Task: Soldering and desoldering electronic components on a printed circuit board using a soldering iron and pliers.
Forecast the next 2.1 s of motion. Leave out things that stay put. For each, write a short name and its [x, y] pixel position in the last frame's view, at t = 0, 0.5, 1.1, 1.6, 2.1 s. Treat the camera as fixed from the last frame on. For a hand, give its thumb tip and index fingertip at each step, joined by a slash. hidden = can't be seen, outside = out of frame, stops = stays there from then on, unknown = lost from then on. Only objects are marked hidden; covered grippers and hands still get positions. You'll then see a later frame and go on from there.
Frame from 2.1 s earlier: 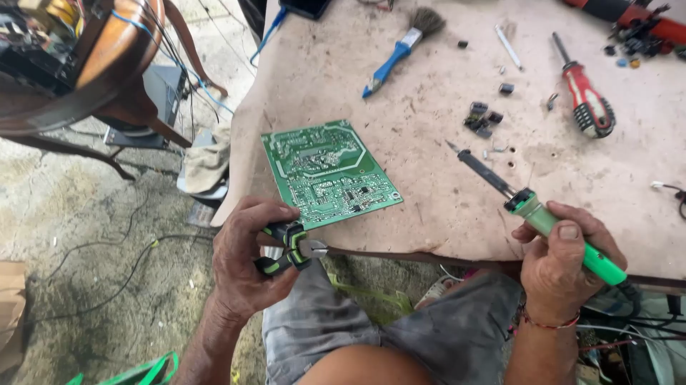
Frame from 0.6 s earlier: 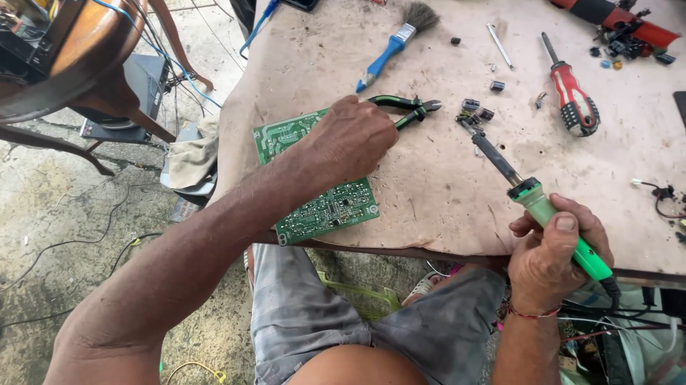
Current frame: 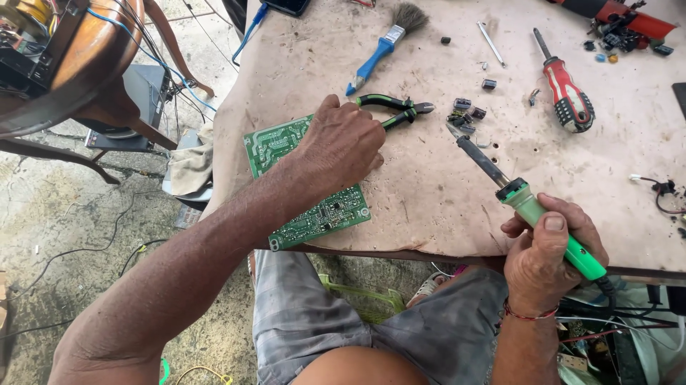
left hand: [376, 160]/[357, 151] [370, 139]/[376, 140] [377, 133]/[385, 125] [378, 134]/[386, 127] [369, 144]/[373, 146]

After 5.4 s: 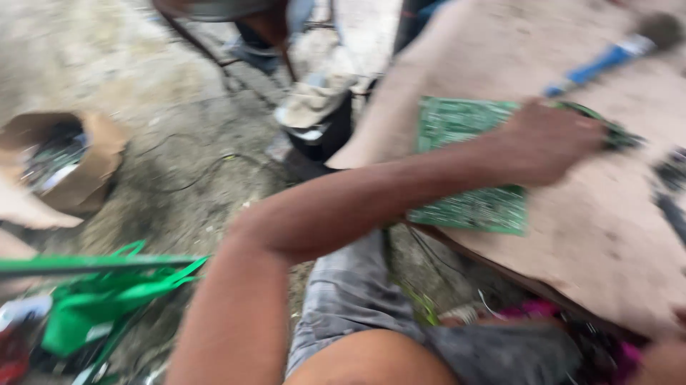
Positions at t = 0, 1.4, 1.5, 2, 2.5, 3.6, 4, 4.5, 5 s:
green soldering iron: [675, 219] outside outside outside outside outside outside stops
left hand: [572, 145]/[586, 150] [555, 160]/[534, 176] [556, 159]/[533, 175] [537, 155]/[537, 165] [544, 152]/[532, 164] [519, 164]/[517, 164] [505, 181]/[506, 176] [490, 191]/[483, 189] [473, 185]/[461, 192]

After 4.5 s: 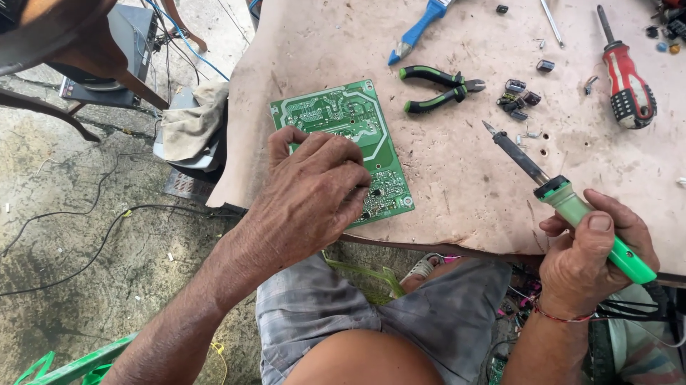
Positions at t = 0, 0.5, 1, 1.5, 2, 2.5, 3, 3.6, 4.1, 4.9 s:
green soldering iron: [567, 202] [567, 204] [536, 261] [522, 252] [521, 249] [526, 253] [523, 253] [520, 252] [518, 251] [520, 238]
left hand: [367, 188]/[362, 188] [351, 188]/[342, 198] [374, 179]/[376, 194] [377, 181]/[375, 183] [365, 176]/[360, 177] [354, 184]/[351, 181] [373, 175]/[367, 188] [370, 173]/[365, 190] [371, 173]/[364, 190] [371, 183]/[366, 190]
right hand: [592, 219]/[587, 195] [594, 221]/[589, 197] [569, 272]/[555, 252] [551, 253]/[534, 237] [552, 252]/[537, 240] [559, 258]/[542, 247] [559, 258]/[547, 250] [550, 260]/[538, 250] [547, 258]/[534, 245] [556, 240]/[533, 230]

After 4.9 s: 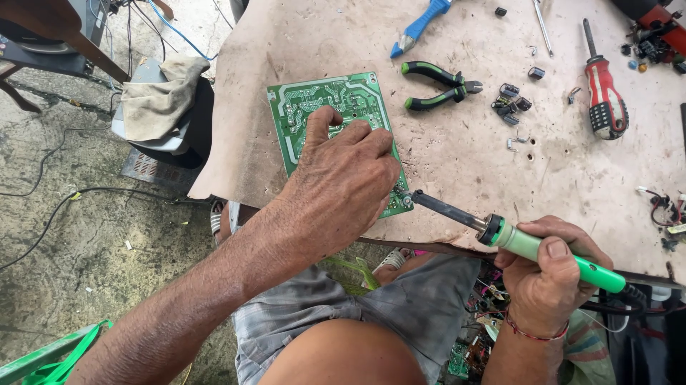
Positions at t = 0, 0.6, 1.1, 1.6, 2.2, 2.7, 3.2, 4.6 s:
green soldering iron: [513, 238] [520, 210] [521, 212] [523, 216] [516, 235] [506, 254] [501, 262] [499, 264]
left hand: [374, 179]/[370, 187] [374, 178]/[372, 188] [375, 179]/[376, 186] [369, 178]/[373, 196] [370, 180]/[374, 198] [369, 179]/[373, 196] [382, 180]/[378, 196] [389, 173]/[384, 193]
right hand: [548, 242]/[526, 232] [553, 202]/[535, 200] [553, 207]/[530, 205] [557, 212]/[538, 205] [541, 243]/[527, 221] [513, 279]/[518, 253] [506, 289]/[512, 261] [505, 289]/[511, 264]

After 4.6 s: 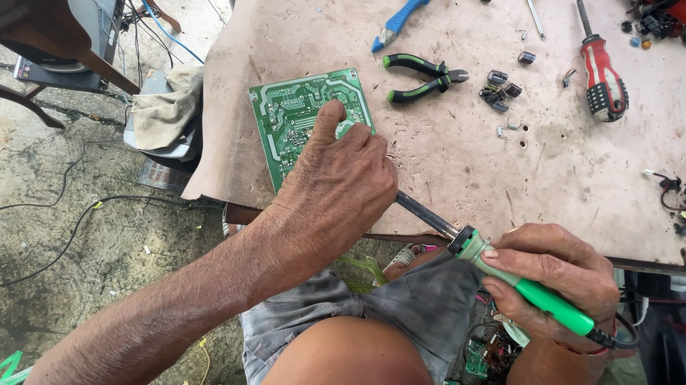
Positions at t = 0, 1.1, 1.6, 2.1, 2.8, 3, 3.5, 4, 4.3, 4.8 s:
green and tan circuit board: [322, 145] [322, 145] [321, 148] [323, 147] [324, 148] [323, 148] [323, 148] [334, 141] [346, 136] [358, 135]
green soldering iron: [481, 255] [466, 269] [461, 280] [455, 278] [473, 282] [467, 279] [468, 276] stops
left hand: [367, 168]/[363, 188] [312, 182]/[279, 131] [323, 220]/[273, 148] [337, 213]/[288, 157] [330, 218]/[285, 157] [329, 218]/[283, 156] [328, 220]/[284, 157] [343, 218]/[308, 147] [369, 217]/[298, 135] [347, 211]/[348, 153]
right hand: [488, 280]/[492, 254] [470, 302]/[473, 273] [465, 311]/[474, 282] [457, 310]/[468, 280] [485, 319]/[491, 286] [480, 313]/[489, 286] [481, 304]/[490, 275] [495, 289]/[488, 270] [499, 285]/[478, 275] [501, 284]/[481, 274]

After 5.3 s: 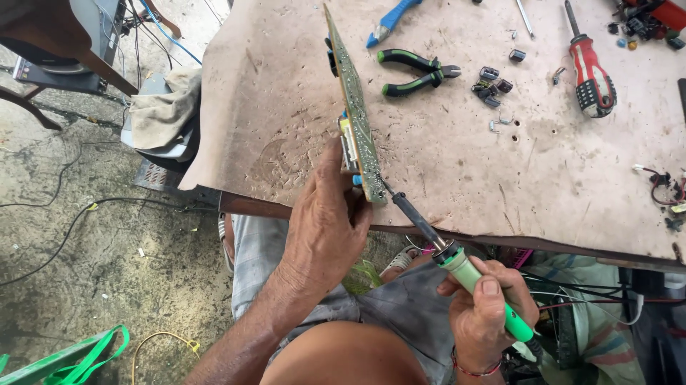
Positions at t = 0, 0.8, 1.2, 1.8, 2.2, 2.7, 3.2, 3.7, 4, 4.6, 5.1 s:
green and tan circuit board: [359, 120] [359, 122] [346, 127] [329, 147] [329, 147] [329, 147] [329, 147] [327, 137] [327, 135] [336, 52] [332, 64]
green soldering iron: [461, 267] [453, 270] [474, 258] [625, 209] [656, 177] [653, 176] [625, 195] [614, 187] [600, 188] [584, 174] [607, 183]
left hand: [361, 204]/[335, 137] [350, 209]/[331, 142] [314, 198]/[312, 149] [266, 210]/[269, 178] [508, 133]/[523, 114] [380, 80]/[380, 43] [257, 142]/[241, 114] [307, 225]/[295, 172] [299, 209]/[302, 172] outside [255, 4]/outside
right hand: [484, 280]/[469, 268] [471, 289]/[467, 267] [482, 284]/[487, 262] [635, 236]/[645, 217] [666, 198]/[667, 181] [662, 199]/[660, 184] [627, 226]/[642, 204] [622, 215]/[591, 203] [599, 211]/[614, 190] [594, 176]/[564, 187] [604, 196]/[607, 189]

